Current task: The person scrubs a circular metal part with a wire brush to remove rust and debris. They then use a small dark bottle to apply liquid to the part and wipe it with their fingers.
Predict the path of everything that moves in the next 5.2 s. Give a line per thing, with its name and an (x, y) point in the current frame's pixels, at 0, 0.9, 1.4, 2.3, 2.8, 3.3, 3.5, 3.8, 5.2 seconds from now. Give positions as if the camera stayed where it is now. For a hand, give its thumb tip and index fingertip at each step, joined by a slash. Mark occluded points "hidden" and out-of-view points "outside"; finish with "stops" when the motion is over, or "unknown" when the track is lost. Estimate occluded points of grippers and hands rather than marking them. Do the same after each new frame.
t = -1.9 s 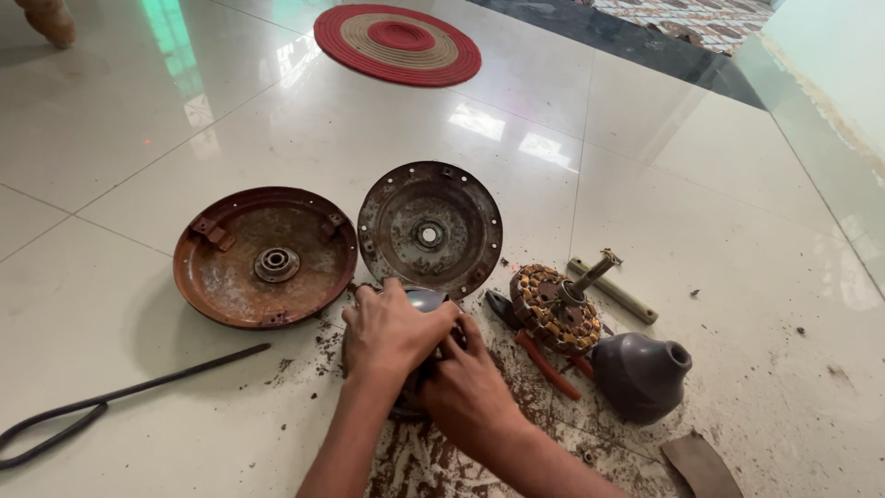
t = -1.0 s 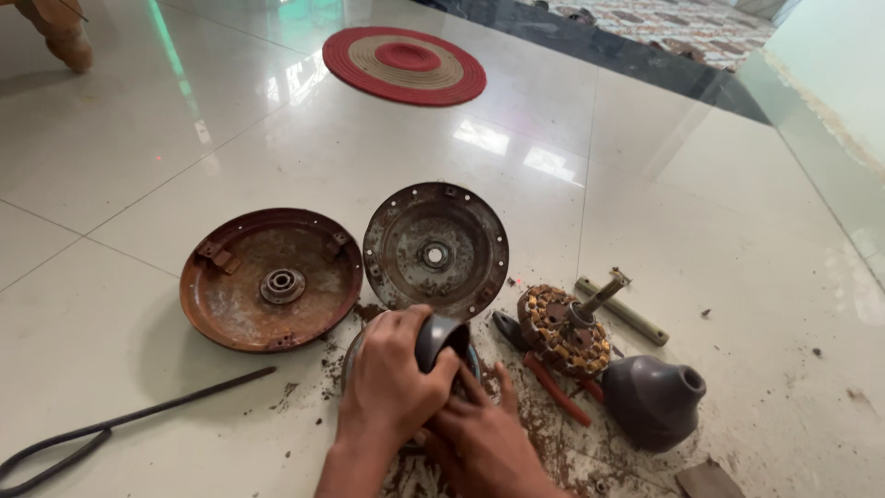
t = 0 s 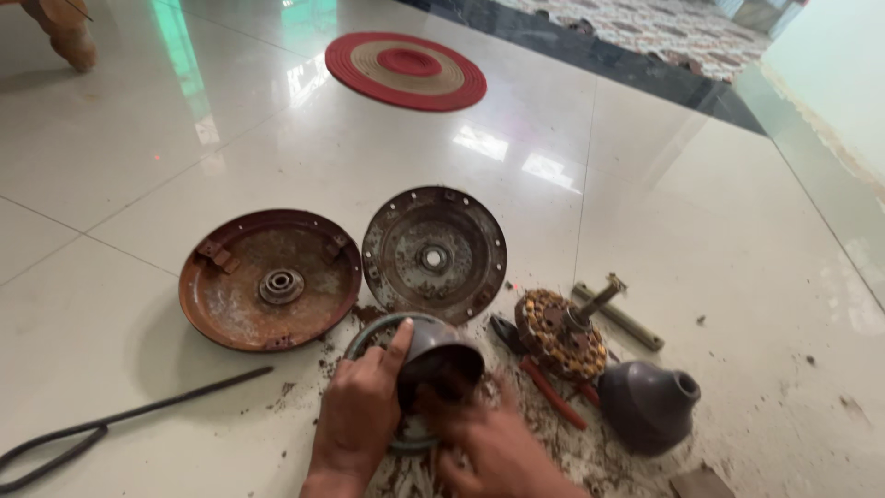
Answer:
dark gray cup-shaped fan canopy: (436, 365) (403, 360) (405, 362) (424, 352) (435, 354) (430, 369) (423, 373) (427, 375) (401, 362)
left hand: (393, 371)/(408, 315) (420, 323)/(412, 335) (412, 319)/(406, 326) (249, 239)/(319, 270) (404, 294)/(380, 301) (400, 337)/(405, 319) (375, 356)/(385, 332) (378, 362)/(390, 322) (381, 372)/(399, 297)
right hand: (439, 452)/(418, 415) (394, 474)/(388, 418) (362, 465)/(375, 377) (468, 345)/(448, 351) (478, 340)/(459, 346) (397, 447)/(392, 419) (413, 441)/(424, 406) (406, 452)/(398, 421) (369, 453)/(369, 422)

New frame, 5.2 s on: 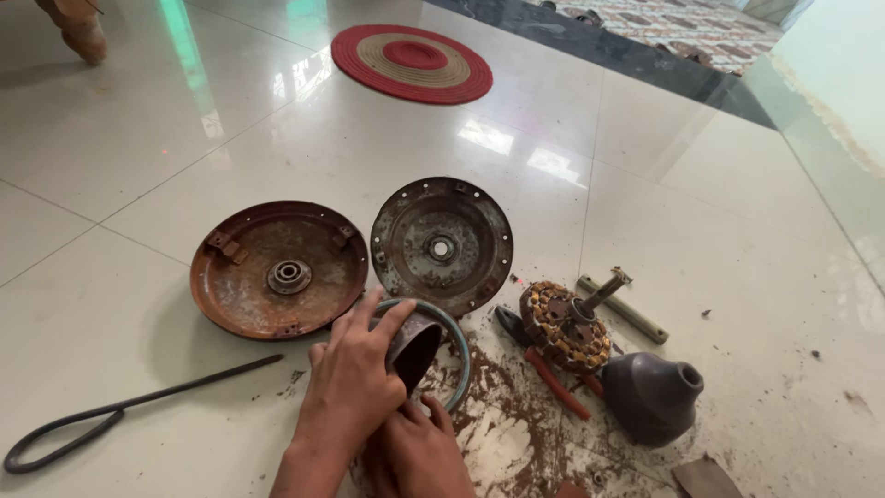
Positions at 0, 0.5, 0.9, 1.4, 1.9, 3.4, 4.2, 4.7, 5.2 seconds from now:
dark gray cup-shaped fan canopy: (407, 353) (414, 344) (427, 340) (423, 330) (426, 305) (425, 313) (427, 311) (436, 306) (428, 310)
left hand: (387, 362)/(405, 288) (405, 343)/(409, 310) (413, 346)/(406, 307) (413, 342)/(406, 311) (428, 328)/(408, 270) (436, 299)/(405, 295) (433, 307)/(428, 277) (461, 295)/(427, 268) (431, 324)/(430, 271)
right hand: (375, 442)/(375, 412) (419, 415)/(416, 383) (421, 415)/(418, 393) (437, 406)/(425, 382) (436, 388)/(422, 351) (429, 396)/(422, 362) (429, 404)/(413, 359) (441, 395)/(425, 367) (435, 389)/(424, 367)

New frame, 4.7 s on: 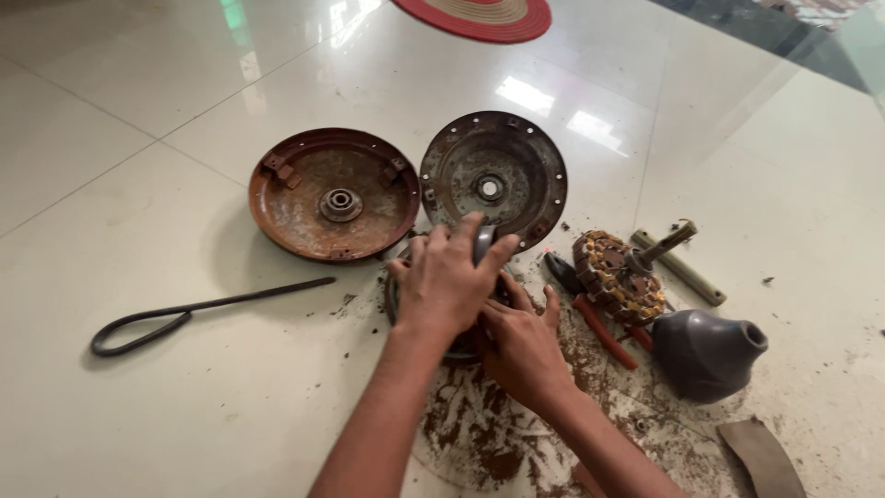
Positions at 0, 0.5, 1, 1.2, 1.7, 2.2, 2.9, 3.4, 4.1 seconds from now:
dark gray cup-shaped fan canopy: (476, 255) (467, 257) (463, 265) (471, 258) (468, 258) (481, 248) (478, 243) (466, 243) (481, 238)
left hand: (502, 244)/(468, 216) (470, 271)/(472, 219) (474, 250)/(464, 229) (483, 263)/(452, 226) (449, 276)/(443, 235) (456, 268)/(448, 210) (487, 271)/(460, 204) (475, 250)/(460, 208) (497, 251)/(484, 197)
right hand: (473, 342)/(459, 314) (470, 333)/(459, 314) (461, 348)/(463, 319) (467, 318)/(465, 310) (470, 328)/(465, 296) (461, 326)/(448, 301) (483, 320)/(474, 323) (479, 327)/(471, 282) (489, 327)/(476, 294)

